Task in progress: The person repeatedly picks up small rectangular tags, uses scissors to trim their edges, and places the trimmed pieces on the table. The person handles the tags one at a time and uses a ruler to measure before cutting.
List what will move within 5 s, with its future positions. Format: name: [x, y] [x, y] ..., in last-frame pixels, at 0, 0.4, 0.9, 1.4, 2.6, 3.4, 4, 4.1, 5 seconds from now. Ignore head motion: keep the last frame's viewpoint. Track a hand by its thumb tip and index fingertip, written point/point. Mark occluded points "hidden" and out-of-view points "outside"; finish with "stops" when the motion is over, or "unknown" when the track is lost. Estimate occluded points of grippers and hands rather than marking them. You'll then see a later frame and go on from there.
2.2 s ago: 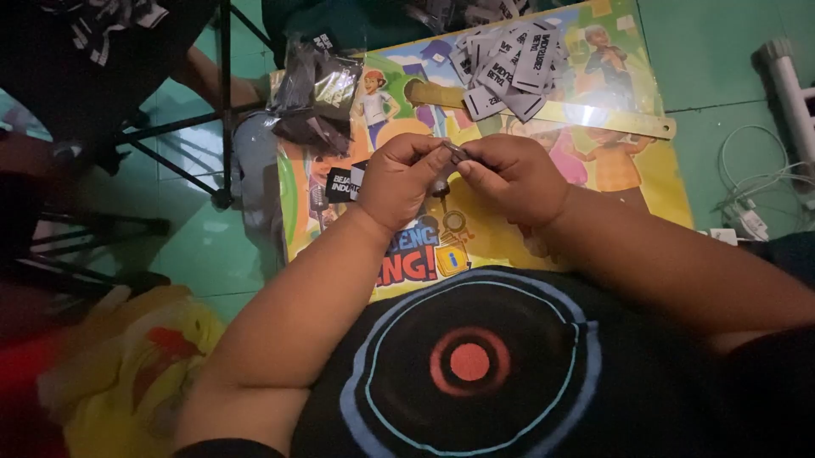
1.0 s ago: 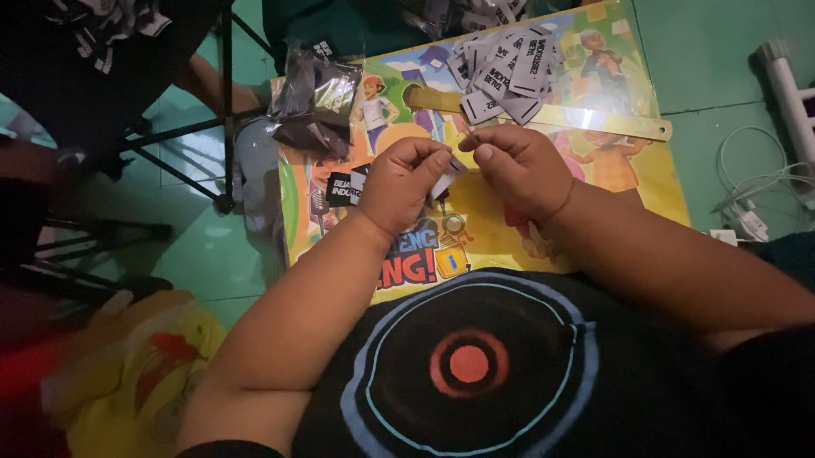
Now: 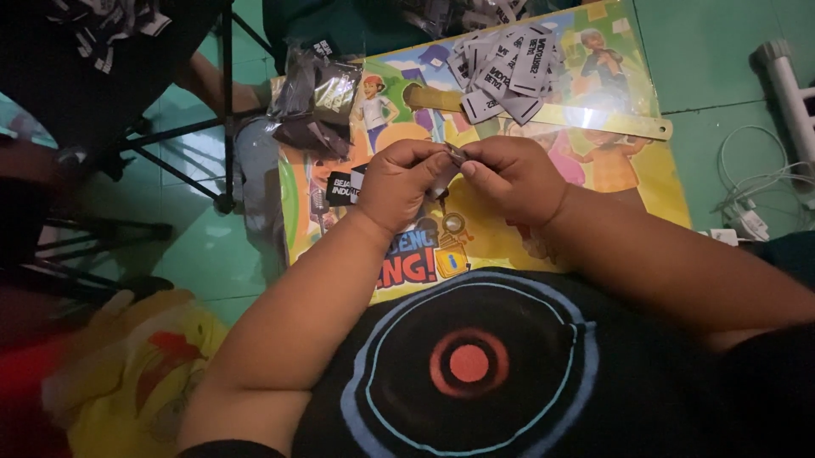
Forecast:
blue thread snips: [462, 158] [461, 157] [461, 156] [476, 135] [465, 151] [463, 159] [463, 155] [473, 138] [462, 160]
printed fabric tag: [443, 174] [444, 174] [444, 174] [444, 168] [434, 163] [428, 158] stops
left hand: [447, 149]/[448, 148] [449, 151]/[447, 148] [450, 149]/[446, 147] [441, 147]/[443, 143] [438, 143]/[430, 141] [444, 153]/[431, 142] [445, 154]/[433, 145] [445, 155]/[433, 145] [448, 155]/[443, 148]
right hand: [473, 160]/[454, 156] [473, 160]/[453, 154] [470, 161]/[453, 153] [485, 134]/[467, 152] [474, 145]/[458, 149] [472, 156]/[456, 158] [469, 147]/[457, 148] [482, 137]/[467, 143] [470, 160]/[454, 152]

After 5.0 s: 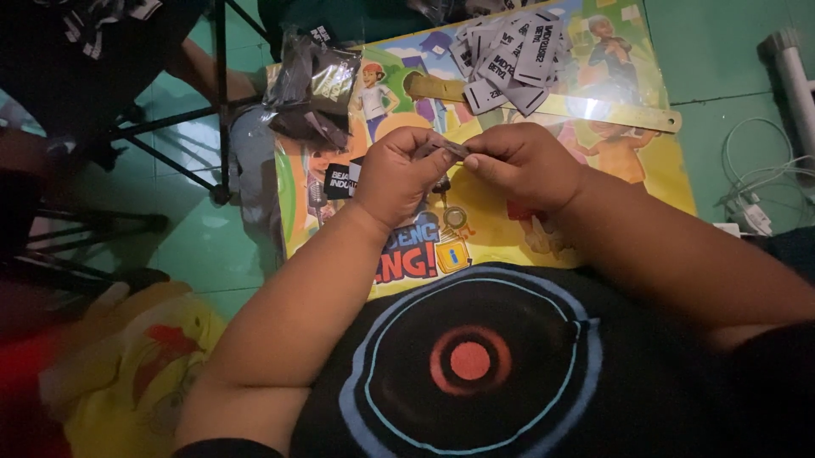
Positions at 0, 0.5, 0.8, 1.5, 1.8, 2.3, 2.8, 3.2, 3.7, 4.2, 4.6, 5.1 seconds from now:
blue thread snips: [465, 153] [468, 143] [469, 143] [467, 150] [470, 138] [475, 134] [592, 26] [524, 148] [490, 176] [481, 186] stops
printed fabric tag: [432, 149] [432, 148] [432, 147] [434, 146] [433, 147] [440, 159] [510, 61] [526, 58] stops
printed fabric tag: [355, 172] [355, 172] [355, 172] [355, 172] [355, 172] [355, 172] [355, 172] [377, 134] [410, 147] [401, 131] [405, 122] [478, 121]
black printed fabric tag: [340, 181] [340, 181] [340, 181] [340, 181] [340, 181] [340, 181] [340, 181] [361, 165] [386, 145] [410, 127] [424, 157] [422, 157]
left hand: [451, 147]/[445, 140] [453, 152]/[447, 143] [457, 151]/[449, 140] [456, 151]/[448, 140] [457, 151]/[448, 142] [454, 142]/[447, 139] [459, 168]/[463, 152] [386, 130]/[395, 108] [406, 169]/[400, 133] [405, 143]/[404, 119] [405, 121]/[414, 112] [413, 126]/[415, 132]
right hand: [473, 152]/[456, 145] [477, 140]/[463, 139] [480, 142]/[464, 139] [473, 152]/[458, 145] [476, 140]/[461, 137] [482, 133]/[468, 136] [539, 33]/[527, 60] [498, 131]/[496, 117] [472, 170]/[468, 154] [467, 162]/[463, 138] [473, 159]/[466, 127] [491, 132]/[489, 141]

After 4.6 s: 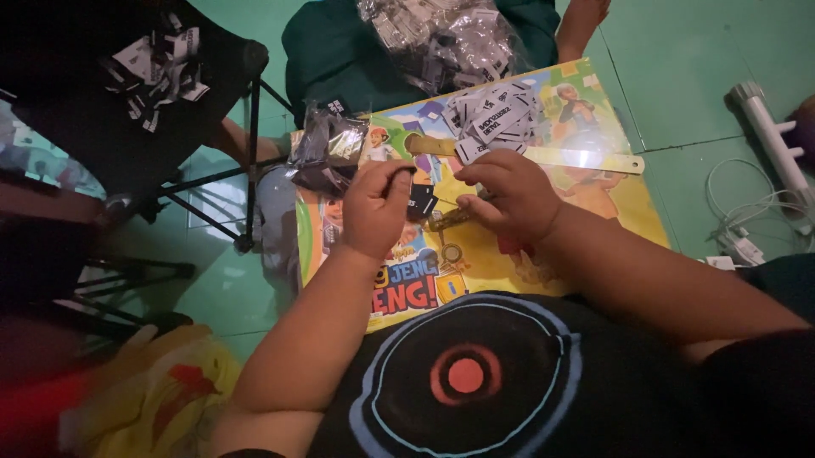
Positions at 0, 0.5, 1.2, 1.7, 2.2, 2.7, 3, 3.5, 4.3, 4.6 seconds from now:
printed fabric tag: [404, 173] [464, 170] [445, 196] [446, 191] [433, 182] [433, 189] [451, 199] [411, 173] stops
left hand: [404, 172]/[411, 165] [412, 176]/[413, 181] [440, 192]/[446, 195] [441, 193]/[437, 195] [419, 177]/[416, 184] [407, 176]/[407, 177] [424, 183]/[424, 183] [402, 178]/[384, 164] [390, 168]/[387, 159] [404, 172]/[391, 154]
right hand: [464, 201]/[456, 175] [476, 179]/[475, 186] [469, 202]/[455, 158] [477, 187]/[455, 169] [463, 198]/[458, 198] [459, 197]/[455, 204] [474, 187]/[468, 197] [510, 165]/[510, 146] [535, 179]/[529, 139] [540, 185]/[521, 150]

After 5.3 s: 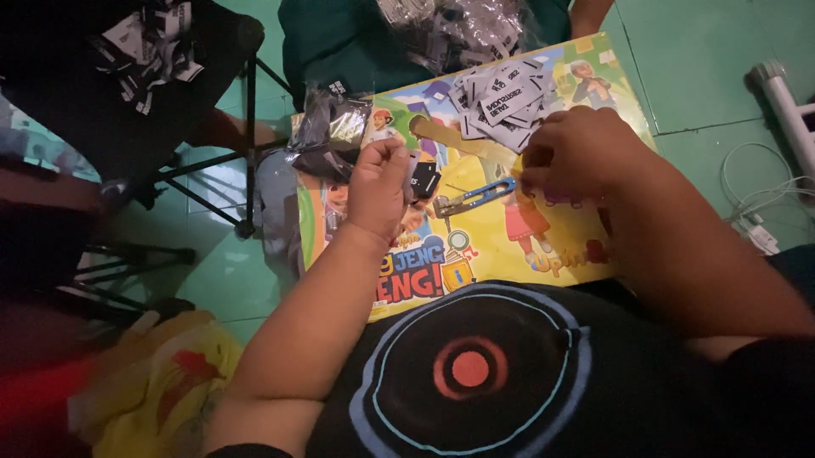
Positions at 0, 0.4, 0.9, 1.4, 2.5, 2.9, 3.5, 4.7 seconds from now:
blue thread snips: [476, 197] [476, 197] [476, 197] [476, 197] [476, 197] [454, 196] [434, 154] [431, 180]
metal ruler: [532, 159] [534, 139] [530, 137] [531, 139] [544, 134] stops
printed fabric tag: [410, 172] [410, 169] [414, 172] [417, 175] [409, 167] [431, 179] [443, 198] [446, 202]
left hand: [401, 150]/[398, 146] [407, 151]/[401, 142] [403, 157]/[403, 141] [404, 163]/[417, 145] [396, 151]/[399, 143] [430, 163]/[424, 156] [440, 177]/[444, 178] [443, 182]/[449, 182]
right hand: [518, 172]/[526, 157] [544, 173]/[527, 149] [525, 126]/[535, 125] [519, 128]/[529, 125] [528, 130]/[543, 128] [466, 207]/[464, 192] [501, 156]/[492, 157] [470, 192]/[454, 185]

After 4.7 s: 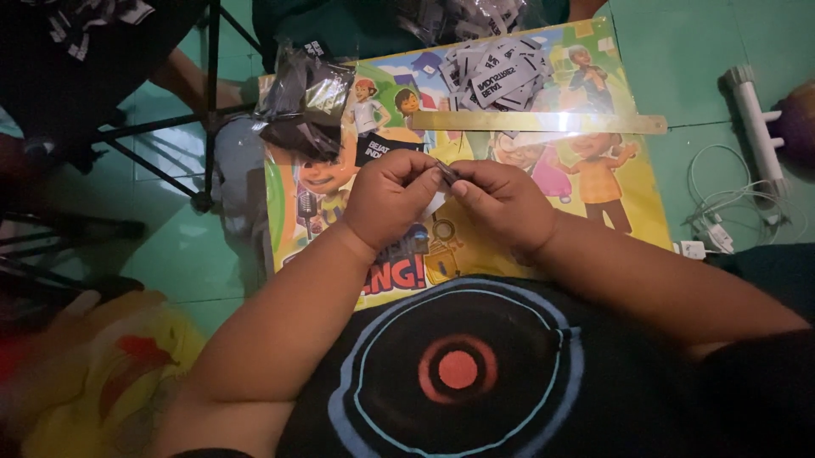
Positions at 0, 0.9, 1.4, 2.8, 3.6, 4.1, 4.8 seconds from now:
blue thread snips: [453, 178] [454, 177] [474, 149] [454, 177] [471, 170] [467, 186] [490, 158]
printed fabric tag: [437, 191] [436, 193] [442, 191] [436, 195] [441, 186] [435, 193] [427, 169]
left hand: [435, 169]/[440, 169] [437, 168]/[439, 173] [439, 167]/[445, 171] [436, 167]/[443, 172] [443, 170]/[447, 167] [434, 154]/[439, 155] [414, 136]/[416, 139]
right hand: [461, 182]/[443, 172] [460, 181]/[443, 173] [481, 156]/[463, 157] [458, 180]/[443, 174] [458, 183]/[455, 175] [441, 202]/[445, 184] [495, 151]/[471, 162]

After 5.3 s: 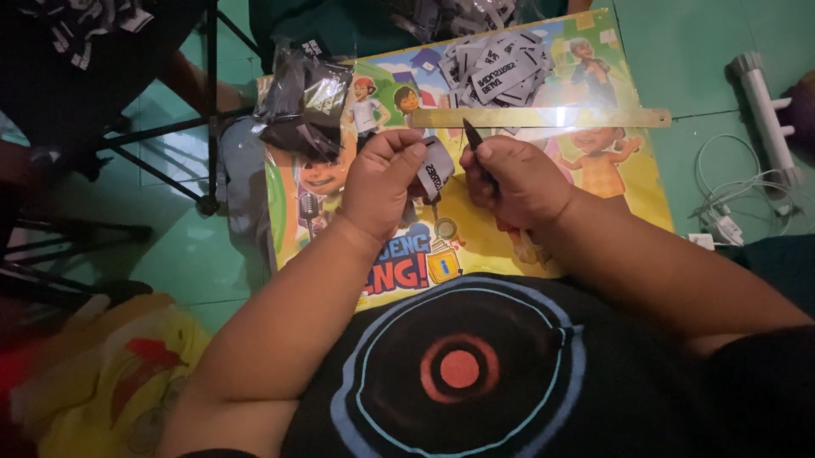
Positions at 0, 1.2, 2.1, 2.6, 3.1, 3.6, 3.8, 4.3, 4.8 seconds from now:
blue thread snips: [481, 154] [493, 141] [483, 148] [475, 165] [466, 156] [456, 164] stops
left hand: [420, 147]/[419, 139] [409, 149]/[424, 131] [448, 162]/[451, 157] [417, 148]/[430, 149] [424, 152]/[427, 150] [425, 150]/[431, 150] [430, 154]/[437, 155] stops
right hand: [477, 147]/[470, 167] [461, 158]/[464, 158] [456, 178]/[461, 169] [474, 146]/[459, 170] [473, 161]/[455, 155] [462, 175]/[448, 165] [460, 167]/[447, 155] [458, 176]/[444, 163] [458, 177]/[444, 166]

